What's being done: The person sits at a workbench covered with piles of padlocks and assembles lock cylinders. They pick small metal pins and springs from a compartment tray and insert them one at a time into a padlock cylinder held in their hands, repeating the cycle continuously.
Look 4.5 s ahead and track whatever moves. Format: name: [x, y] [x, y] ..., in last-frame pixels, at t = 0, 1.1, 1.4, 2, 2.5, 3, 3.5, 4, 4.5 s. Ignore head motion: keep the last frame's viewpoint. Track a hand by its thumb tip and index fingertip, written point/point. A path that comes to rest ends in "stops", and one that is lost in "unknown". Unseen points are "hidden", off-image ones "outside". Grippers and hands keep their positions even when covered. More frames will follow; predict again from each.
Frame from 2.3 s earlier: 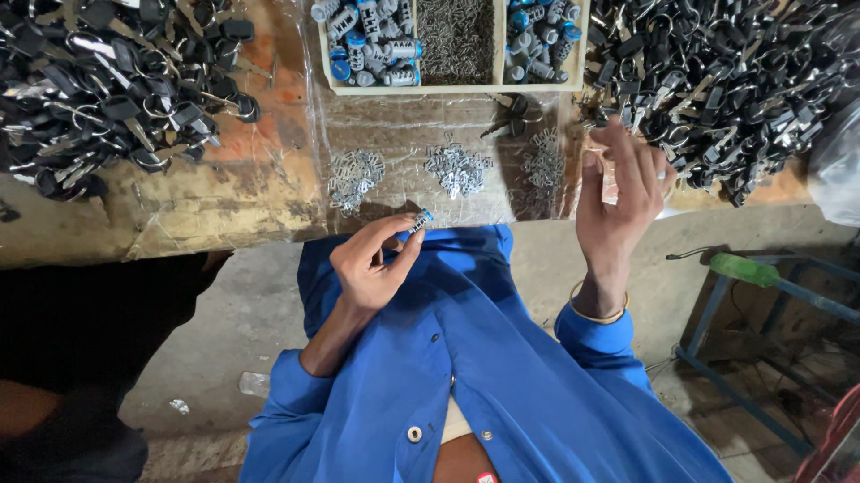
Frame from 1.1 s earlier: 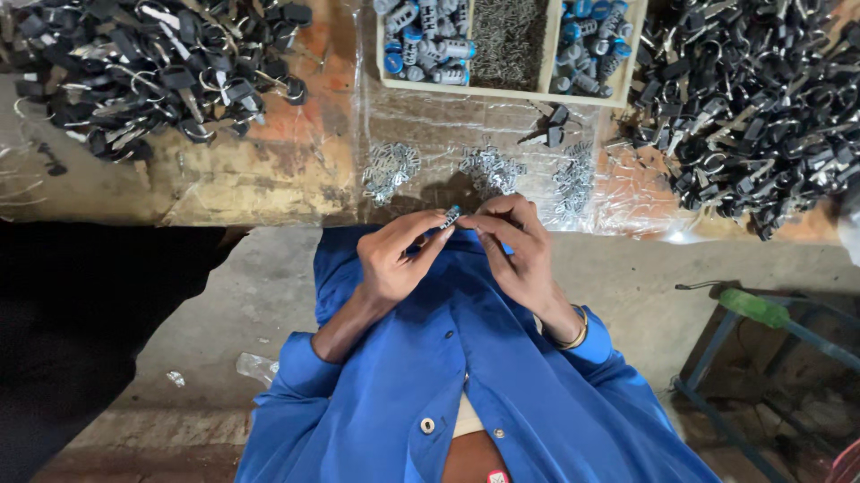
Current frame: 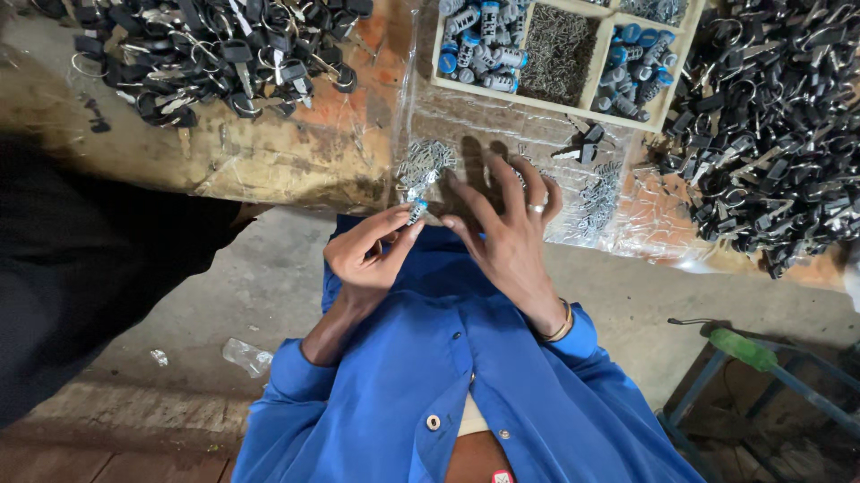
grey lock cylinder with blue cap: [415, 212] [466, 223] [477, 234] [466, 234] [469, 230] [476, 230] [473, 229] [475, 225] [482, 239]
left hand: [415, 223]/[402, 212] [454, 240]/[458, 226] [469, 248]/[466, 234] [459, 246]/[454, 232] [463, 243]/[458, 227] [461, 247]/[466, 234] [468, 242]/[461, 229] [470, 239]/[465, 224] [468, 252]/[470, 240]
right hand: [444, 219]/[457, 182] [471, 239]/[485, 223] [535, 222]/[545, 207] [520, 253]/[524, 237] [502, 251]/[500, 241] [478, 252]/[486, 243] [527, 256]/[539, 239] [488, 241]/[524, 224] [478, 256]/[492, 227]

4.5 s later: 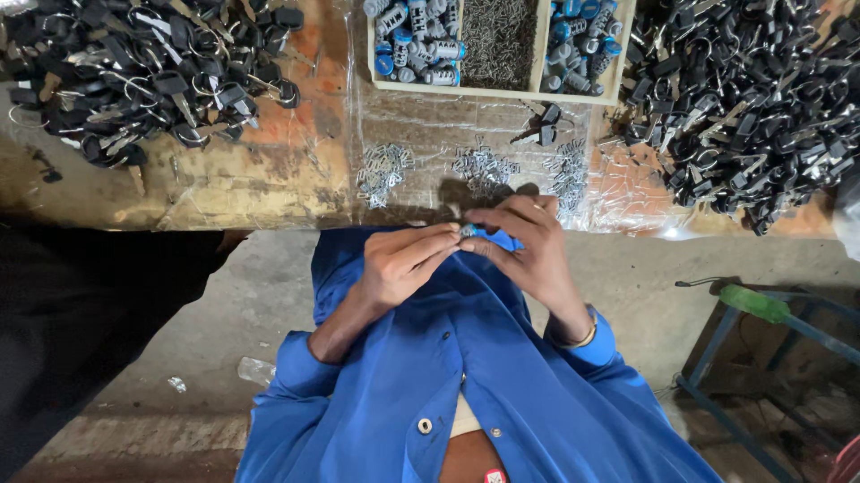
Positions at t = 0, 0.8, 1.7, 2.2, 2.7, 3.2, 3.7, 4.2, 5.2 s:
grey lock cylinder with blue cap: [465, 232] [452, 220] [441, 211] [534, 196] hidden hidden hidden hidden hidden
black-headed keys on a ring: [544, 125] [573, 205] [508, 210] [593, 200] hidden hidden hidden hidden hidden
black-headed keys on a ring: hidden hidden hidden hidden hidden hidden [693, 144] [704, 152] [580, 115]
left hand: [453, 247]/[453, 235] [446, 221]/[451, 209] [439, 210]/[438, 201] [469, 228]/[459, 208] [473, 235]/[466, 213] [466, 175]/[467, 157] [515, 71]/[538, 48] [533, 57]/[545, 47] [490, 46]/[485, 24]
right hand: [464, 250]/[473, 219] [586, 203]/[585, 184] [475, 217]/[480, 201] [594, 180]/[587, 190] [662, 110]/[705, 83] [647, 133]/[670, 126] [653, 131]/[674, 123] [692, 146]/[700, 148] [548, 132]/[562, 117]

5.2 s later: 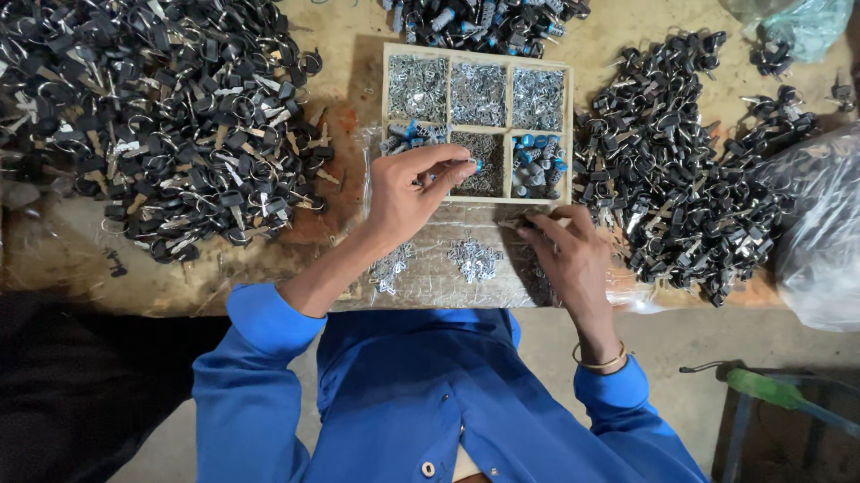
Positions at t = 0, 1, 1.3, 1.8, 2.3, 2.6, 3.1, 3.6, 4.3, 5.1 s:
grey lock cylinder with blue cap: [468, 166] [463, 169] [458, 175] [459, 188] [463, 186] [462, 182] [459, 190] [466, 185] [460, 194] [464, 187]
black-headed keys on a ring: [540, 219] [519, 233] stops
left hand: [468, 169]/[463, 155] [459, 181]/[457, 159] [454, 188]/[452, 169] [456, 200]/[450, 183] stops
right hand: [523, 230]/[533, 218] [484, 165]/[490, 158] [483, 178]/[486, 168] [474, 186]/[465, 177] [479, 195]/[473, 168] [475, 192]/[482, 182] [473, 190]/[465, 177] [485, 183]/[480, 161] [471, 193]/[468, 181] [473, 197]/[476, 183]

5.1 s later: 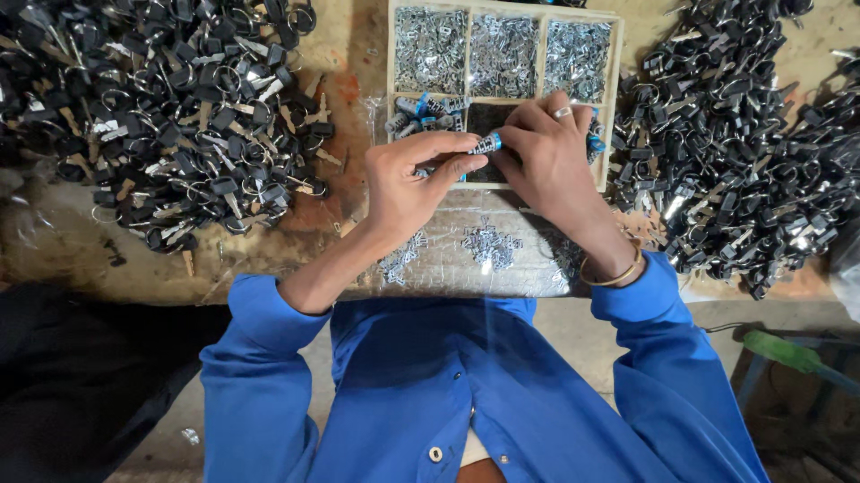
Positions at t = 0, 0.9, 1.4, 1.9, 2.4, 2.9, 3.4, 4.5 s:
grey lock cylinder with blue cap: [485, 145] [479, 153] [487, 150] [481, 152] [485, 151] [487, 152] [486, 139] [452, 280]
left hand: [476, 156]/[470, 139] [474, 162]/[469, 144] [474, 160]/[471, 144] [472, 162]/[467, 147] [474, 163]/[471, 148] [477, 164]/[472, 149] [475, 151]/[473, 137] [449, 292]/[442, 275]
right hand: [495, 154]/[498, 138] [506, 161]/[486, 143] [505, 132]/[514, 128] [498, 148]/[501, 136] [522, 126]/[521, 112] [516, 139]/[503, 116] [547, 211]/[552, 197] [501, 290]/[500, 287]

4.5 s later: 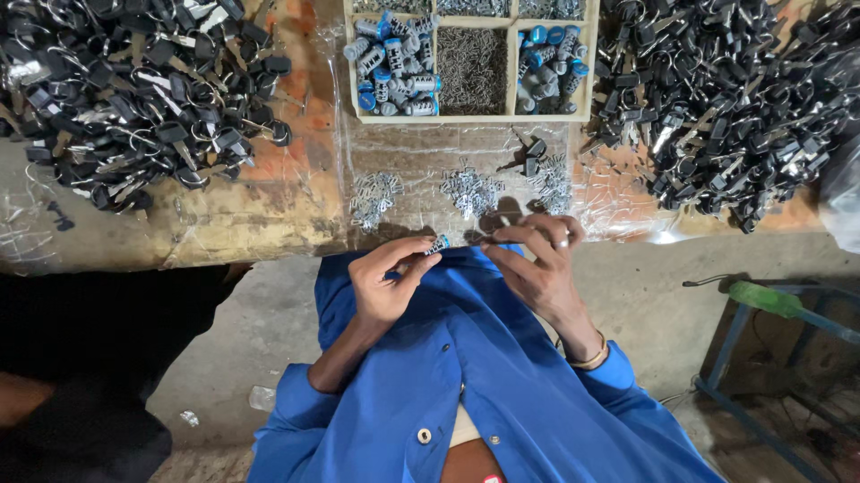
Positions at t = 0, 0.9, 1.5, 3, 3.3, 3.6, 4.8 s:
right hand: [487, 253]/[486, 249] [460, 252]/[462, 244] [484, 250]/[491, 233] [471, 257]/[478, 236] [471, 259]/[470, 252] [465, 254]/[465, 245] [491, 248]/[516, 213]

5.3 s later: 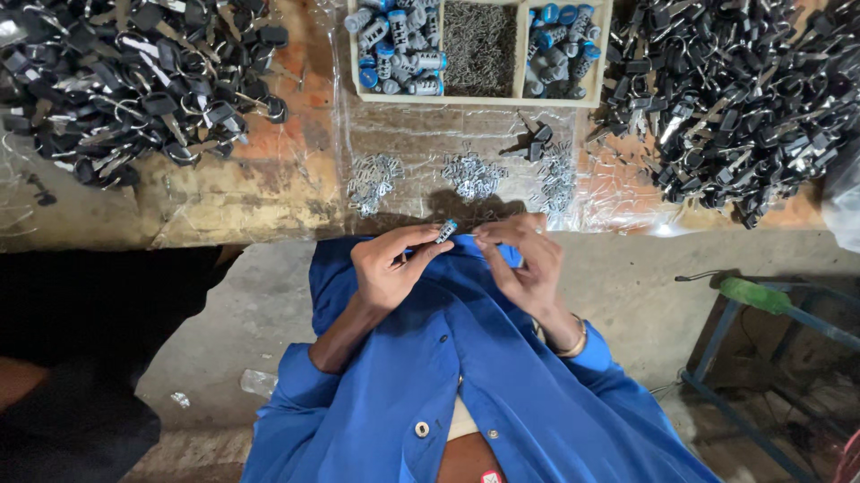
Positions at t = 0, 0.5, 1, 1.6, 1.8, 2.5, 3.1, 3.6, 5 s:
grey lock cylinder with blue cap: [445, 232] [448, 229] [398, 225] [417, 226] [437, 227] [445, 226] [438, 225] [436, 225] [450, 235]
left hand: [444, 244]/[432, 231] [440, 242]/[437, 233] [396, 236]/[382, 228] [416, 240]/[402, 229] [434, 241]/[424, 228] [434, 240]/[432, 227] [434, 239]/[424, 226] [436, 237]/[423, 223] [451, 244]/[448, 230]
right hand: [480, 241]/[486, 237] [456, 244]/[460, 238] [423, 219]/[427, 180] [455, 251]/[450, 243] [465, 236]/[468, 226] [453, 240]/[463, 224] [475, 241]/[493, 210] [462, 242]/[462, 235] [498, 181]/[512, 150]

